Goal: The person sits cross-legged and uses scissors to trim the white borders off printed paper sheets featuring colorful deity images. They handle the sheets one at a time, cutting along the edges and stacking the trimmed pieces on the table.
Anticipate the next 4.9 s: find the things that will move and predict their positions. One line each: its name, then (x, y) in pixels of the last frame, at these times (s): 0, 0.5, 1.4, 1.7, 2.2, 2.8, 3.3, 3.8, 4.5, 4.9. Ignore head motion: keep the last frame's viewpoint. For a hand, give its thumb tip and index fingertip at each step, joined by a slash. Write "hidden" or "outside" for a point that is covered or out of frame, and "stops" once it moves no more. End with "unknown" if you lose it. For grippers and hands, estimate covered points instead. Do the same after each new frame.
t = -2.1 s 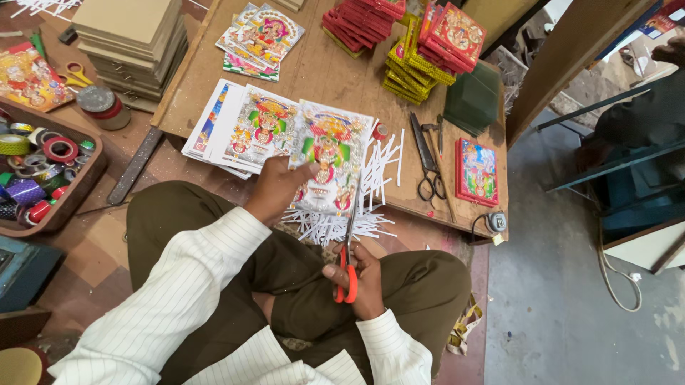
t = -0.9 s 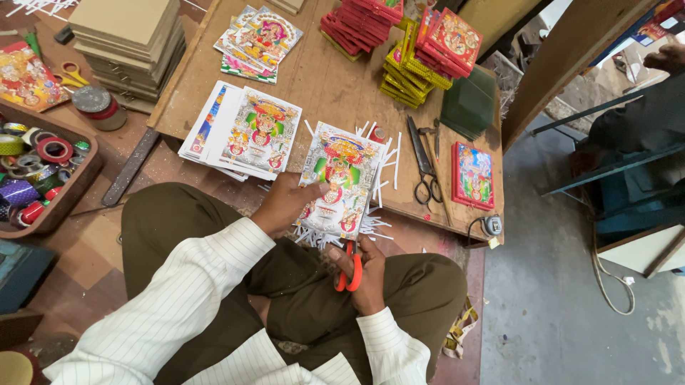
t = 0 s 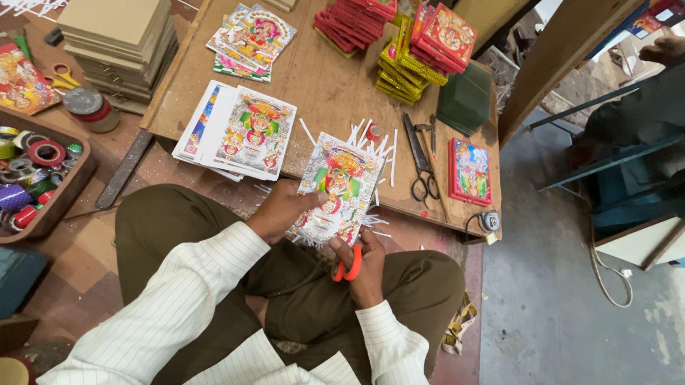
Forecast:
orange-handled scissors: (352, 244) (390, 214) (394, 183) (393, 181) (389, 178) (384, 173) stops
printed deity sheet: (337, 190) (304, 171) (310, 185) (322, 196) (309, 61) (243, 29) stops
printed deity sheet: (255, 132) (255, 132) (255, 132) (255, 132) (255, 132) (260, 124) (282, 135) (277, 137) (291, 137) (292, 136)
left hand: (324, 197)/(329, 199) (293, 179)/(297, 175) (306, 198)/(311, 190) (315, 209)/(310, 206) (230, 134)/(223, 126) (262, 156)/(251, 147) (257, 151)/(250, 141) (259, 155)/(257, 150) (265, 161)/(264, 152) (283, 151)/(284, 154)
right hand: (332, 240)/(340, 229) (366, 220)/(378, 221) (391, 183)/(396, 172) (351, 184)/(346, 174) (352, 92)/(350, 91) (314, 149)/(324, 145) (321, 167)/(324, 162) (316, 166)/(318, 163) (334, 165)/(337, 161) (336, 166)/(336, 160)

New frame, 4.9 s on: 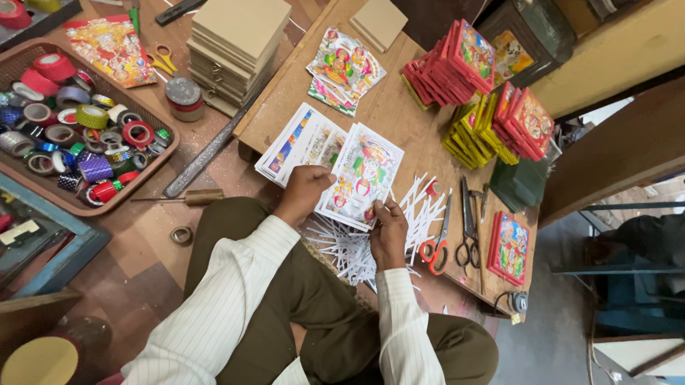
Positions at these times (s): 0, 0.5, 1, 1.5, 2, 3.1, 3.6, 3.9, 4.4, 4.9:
orange-handled scissors: (441, 235) (441, 235) (441, 235) (441, 235) (441, 235) (441, 235) (427, 229) (428, 229) (427, 276) (403, 309)
printed deity sheet: (362, 176) (375, 178) (425, 212) (431, 204) (407, 205) (397, 230) (353, 213) (344, 201) (404, 186) (410, 204)
printed deity sheet: hidden (330, 155) (328, 172) stops
left hand: (336, 179)/(335, 181) (316, 162)/(307, 153) (388, 206)/(406, 189) (386, 192)/(386, 186) (375, 204)/(377, 189) (369, 245)/(372, 226) (335, 223)/(334, 217) (325, 210)/(322, 219) (375, 192)/(379, 182) (382, 202)/(392, 197)
right hand: (377, 204)/(379, 198) (387, 202)/(387, 197) (408, 208)/(402, 197) (421, 212)/(435, 197) (394, 213)/(399, 206) (393, 234)/(392, 221) (403, 238)/(414, 239) (401, 233)/(409, 238) (416, 281)/(393, 256) (369, 321)/(358, 283)

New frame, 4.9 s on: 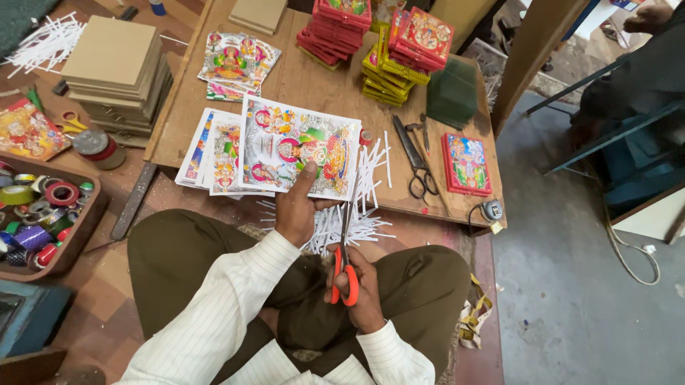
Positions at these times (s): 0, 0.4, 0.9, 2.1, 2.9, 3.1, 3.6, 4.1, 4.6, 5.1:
orange-handled scissors: (344, 248) (344, 248) (343, 249) (352, 248) (356, 253) (356, 254) (354, 251) (375, 237) (398, 206) (381, 227)
printed deity sheet: (300, 148) (301, 150) (305, 151) (321, 166) (329, 178) (328, 179) (330, 180) (326, 180) (326, 191) (318, 179)
left hand: (310, 164)/(325, 158) (311, 168)/(325, 161) (314, 169)/(326, 163) (328, 186)/(342, 184) (335, 198)/(349, 195) (335, 199)/(349, 197) (335, 199)/(347, 193) (332, 203)/(341, 194) (317, 201)/(324, 188) (315, 191)/(317, 179)
right hand: (338, 277)/(328, 249) (333, 274)/(332, 248) (330, 275)/(333, 249) (338, 266)/(343, 244) (349, 259)/(348, 241) (347, 260)/(350, 242) (345, 259)/(349, 240) (360, 251)/(364, 236) (370, 219)/(385, 203) (360, 244)/(369, 228)

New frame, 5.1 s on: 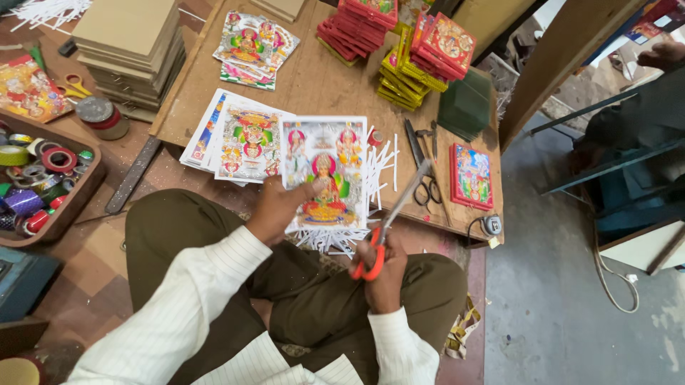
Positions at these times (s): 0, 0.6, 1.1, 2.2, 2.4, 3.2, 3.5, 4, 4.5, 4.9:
orange-handled scissors: (383, 230) (353, 264) (351, 262) (351, 264) (355, 259) stops
printed deity sheet: (324, 174) (322, 159) (321, 161) (324, 165) (331, 175) (335, 179) (340, 188) (340, 190) (340, 196) (338, 202)
left hand: (320, 187)/(323, 175) (315, 173)/(318, 164) (315, 176)/(318, 167) (320, 180)/(321, 170) (326, 188)/(328, 171) (329, 192)/(332, 181) (332, 200)/(336, 188) (330, 200)/(335, 189) (330, 208)/(335, 198) (329, 212)/(335, 205)
right hand: (359, 244)/(368, 229) (334, 290)/(340, 266) (332, 291)/(338, 265) (328, 288)/(338, 269) (332, 281)/(341, 261) (332, 277)/(342, 261) (339, 265)/(344, 248) (333, 266)/(342, 248) (339, 254)/(345, 240) (341, 251)/(346, 235)

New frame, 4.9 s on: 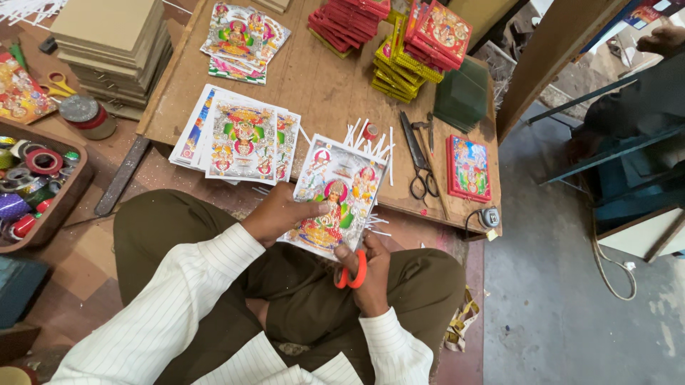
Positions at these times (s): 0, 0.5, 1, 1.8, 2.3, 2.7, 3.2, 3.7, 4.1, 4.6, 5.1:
orange-handled scissors: (354, 257) (395, 212) (415, 196) (342, 251) (341, 251) (341, 250) (341, 252) (345, 241) (344, 243) (348, 241) (394, 206)
printed deity sheet: (334, 198) (323, 211) (341, 182) (300, 144) (305, 153) (305, 155) (305, 156) (311, 165) (314, 167) (318, 174) (318, 185)
left hand: (325, 209)/(331, 201) (317, 222)/(317, 218) (285, 162)/(302, 166) (301, 165)/(317, 157) (308, 170)/(328, 167) (309, 171)/(329, 169) (309, 173)/(328, 174) (315, 183)/(332, 180) (316, 184)/(332, 182) (320, 192)/(336, 192) (312, 205)/(323, 203)
right hand: (338, 248)/(343, 231) (362, 232)/(377, 212) (384, 205)/(401, 189) (328, 278)/(328, 251) (320, 271)/(328, 252) (320, 269)/(328, 251) (316, 269)/(326, 250) (325, 255)/(334, 241) (322, 254)/(332, 242) (327, 242)/(336, 226) (367, 220)/(379, 203)

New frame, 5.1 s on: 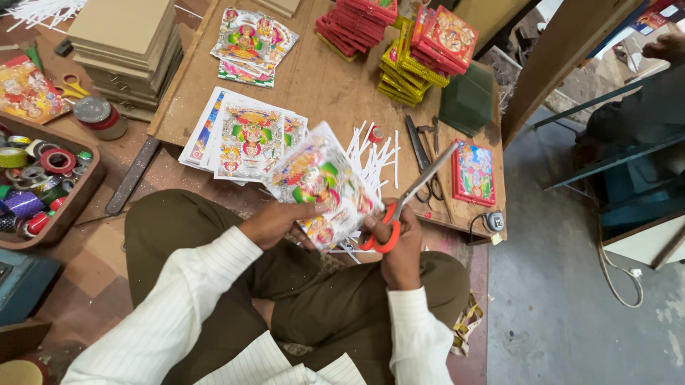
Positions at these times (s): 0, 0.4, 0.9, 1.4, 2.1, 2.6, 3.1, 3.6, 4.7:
orange-handled scissors: (398, 209) (383, 211) (344, 258) (343, 255) (344, 256) (349, 249) (352, 247) (351, 247) (355, 238)
printed deity sheet: (323, 187) (322, 181) (310, 147) (312, 154) (314, 156) (325, 168) (332, 178) (332, 180) (333, 196)
left hand: (318, 207)/(328, 205) (315, 191)/(321, 180) (302, 163)/(305, 154) (306, 169)/(308, 158) (309, 172)/(311, 160) (317, 182)/(320, 168) (321, 189)/(323, 176) (322, 192)/(325, 177) (323, 207)/(328, 198)
right hand: (371, 223)/(384, 205) (353, 220)/(368, 207) (330, 290)/(330, 259) (325, 281)/(332, 260) (322, 279)/(331, 255) (328, 269)/(336, 251) (331, 263)/(339, 246) (329, 251)/(338, 237) (330, 240)/(338, 229)

